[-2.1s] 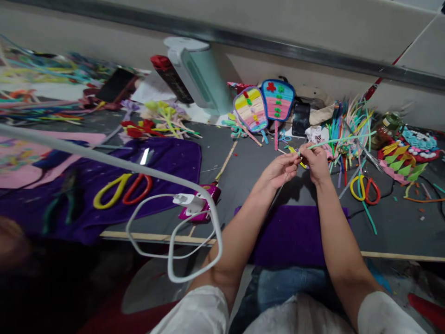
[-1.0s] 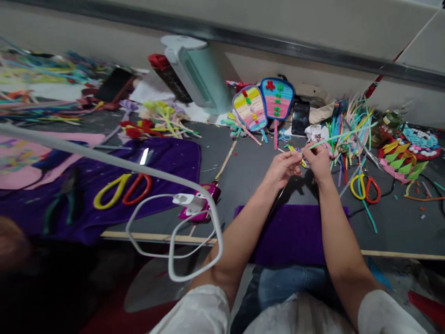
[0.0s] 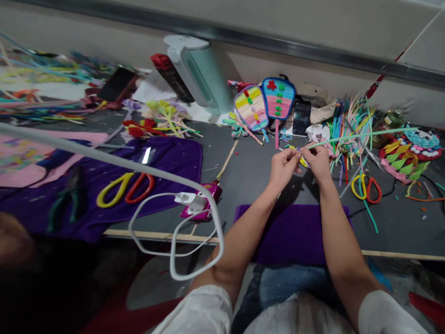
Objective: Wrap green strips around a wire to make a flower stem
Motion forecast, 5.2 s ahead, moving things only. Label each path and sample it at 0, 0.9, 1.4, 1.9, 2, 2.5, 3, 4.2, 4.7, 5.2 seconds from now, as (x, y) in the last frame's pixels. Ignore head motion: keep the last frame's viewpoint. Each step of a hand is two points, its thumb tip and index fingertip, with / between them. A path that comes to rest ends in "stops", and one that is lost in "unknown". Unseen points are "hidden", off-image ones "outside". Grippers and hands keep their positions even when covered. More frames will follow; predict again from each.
light green pipe cleaner: (355, 135) (334, 142) (342, 136) (356, 125) (357, 131) (341, 144) (340, 138) (337, 133) (339, 116) (336, 123)
bunch of thin metal wires: (281, 193) (283, 193) (285, 194) (284, 194) (284, 194) (281, 194) (286, 194) (291, 194) stops
left hand: (302, 156)/(300, 160) (301, 155)/(302, 157) (304, 155)/(303, 157) (301, 158)/(300, 162) (301, 156)/(299, 161) (302, 153)/(299, 155) (305, 157)/(301, 159) (301, 162)/(299, 165) (297, 165)/(297, 170) (299, 164)/(297, 166)
right hand: (302, 149)/(303, 153) (303, 148)/(305, 151) (303, 148)/(305, 152) (302, 150)/(303, 154) (301, 149)/(302, 153) (301, 147)/(304, 152) (303, 152)/(305, 156) (300, 156)/(300, 160) stops

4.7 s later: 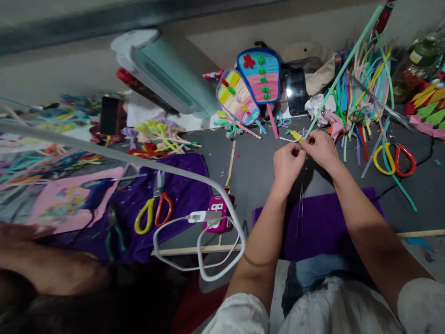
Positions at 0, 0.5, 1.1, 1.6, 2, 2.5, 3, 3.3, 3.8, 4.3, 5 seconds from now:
light green pipe cleaner: (343, 70) (341, 83) (335, 105) (330, 100) (337, 82) (338, 83) (337, 79) (332, 102) (332, 83) (338, 70) (327, 108)
left hand: (303, 151)/(304, 157) (304, 149)/(303, 152) (304, 148)/(303, 149) (304, 151)/(305, 151) (305, 150)/(304, 153) (303, 152)/(305, 152) (303, 151)/(304, 152) (309, 148)/(305, 150) (309, 145)/(305, 149) (306, 143)/(303, 149) (309, 142)/(306, 147)
right hand: (304, 142)/(307, 147) (303, 141)/(308, 146) (302, 138)/(309, 144) (304, 140)/(310, 145) (305, 142)/(308, 146) (305, 141)/(308, 146) (303, 141)/(308, 146) (303, 139)/(310, 144) (302, 136)/(309, 143) (301, 136)/(307, 143) (301, 130)/(310, 140)

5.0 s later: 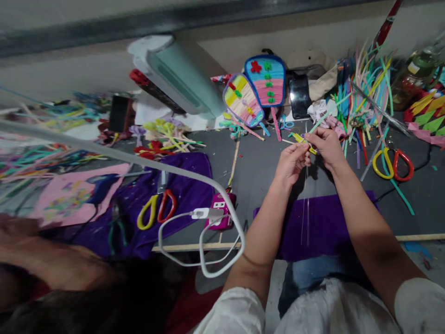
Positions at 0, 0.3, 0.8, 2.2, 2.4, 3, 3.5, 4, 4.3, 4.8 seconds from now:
light green pipe cleaner: (328, 113) (345, 78) (342, 104) (340, 111) (337, 114) (355, 68) (340, 113) (343, 111) (354, 68) (340, 112)
bunch of thin metal wires: (307, 185) (309, 183) (306, 184) (307, 184) (307, 184) (311, 183) (309, 184) (315, 186) (319, 183) (315, 186)
right hand: (303, 133)/(311, 143) (308, 138)/(314, 145) (304, 136)/(312, 144) (308, 132)/(317, 143) (305, 130)/(315, 141) (311, 138)/(316, 144) (305, 132)/(313, 141) (307, 135)/(311, 140) (311, 141)/(315, 145) (305, 136)/(310, 141)

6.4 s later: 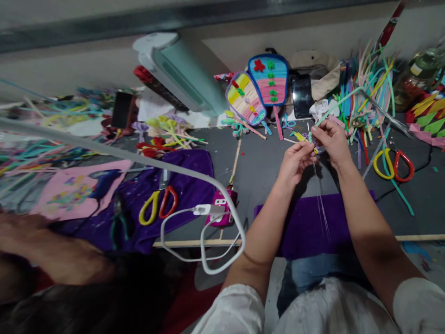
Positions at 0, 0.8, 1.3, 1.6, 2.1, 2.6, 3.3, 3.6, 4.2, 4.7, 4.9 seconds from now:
light green pipe cleaner: (338, 104) (336, 103) (350, 94) (331, 110) (361, 79) (344, 109) (355, 66) (343, 110) (359, 87) (342, 111) (331, 119)
bunch of thin metal wires: (318, 183) (321, 183) (319, 181) (314, 183) (319, 182) (313, 183) (320, 184) (314, 185) (319, 184) (306, 187) (307, 188)
right hand: (310, 126)/(317, 134) (310, 129)/(319, 139) (310, 130)/(317, 141) (308, 129)/(316, 140) (312, 132)/(319, 139) (309, 128)/(318, 139) (311, 135)/(318, 141) (309, 129)/(318, 140) (312, 134)/(318, 139) (309, 130)/(314, 138) (309, 130)/(313, 137)

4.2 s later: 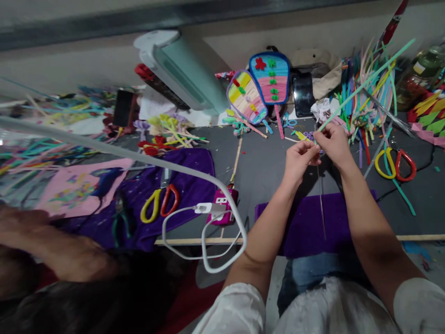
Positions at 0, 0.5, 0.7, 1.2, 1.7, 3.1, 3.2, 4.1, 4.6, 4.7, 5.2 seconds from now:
light green pipe cleaner: (362, 85) (344, 109) (332, 118) (352, 88) (339, 118) (348, 90) (344, 98) (348, 95) (343, 116) (341, 116) (349, 101)
bunch of thin metal wires: (320, 183) (307, 186) (308, 187) (316, 186) (309, 188) (321, 188) (319, 188) stops

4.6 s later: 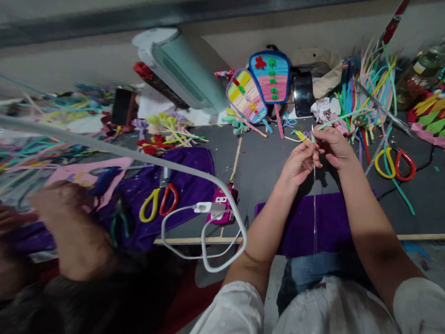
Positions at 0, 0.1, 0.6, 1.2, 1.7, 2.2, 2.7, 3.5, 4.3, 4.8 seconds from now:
light green pipe cleaner: (343, 116) (341, 115) (349, 100) (335, 116) (364, 75) (333, 121) (346, 109) (347, 108) (352, 102) (358, 93)

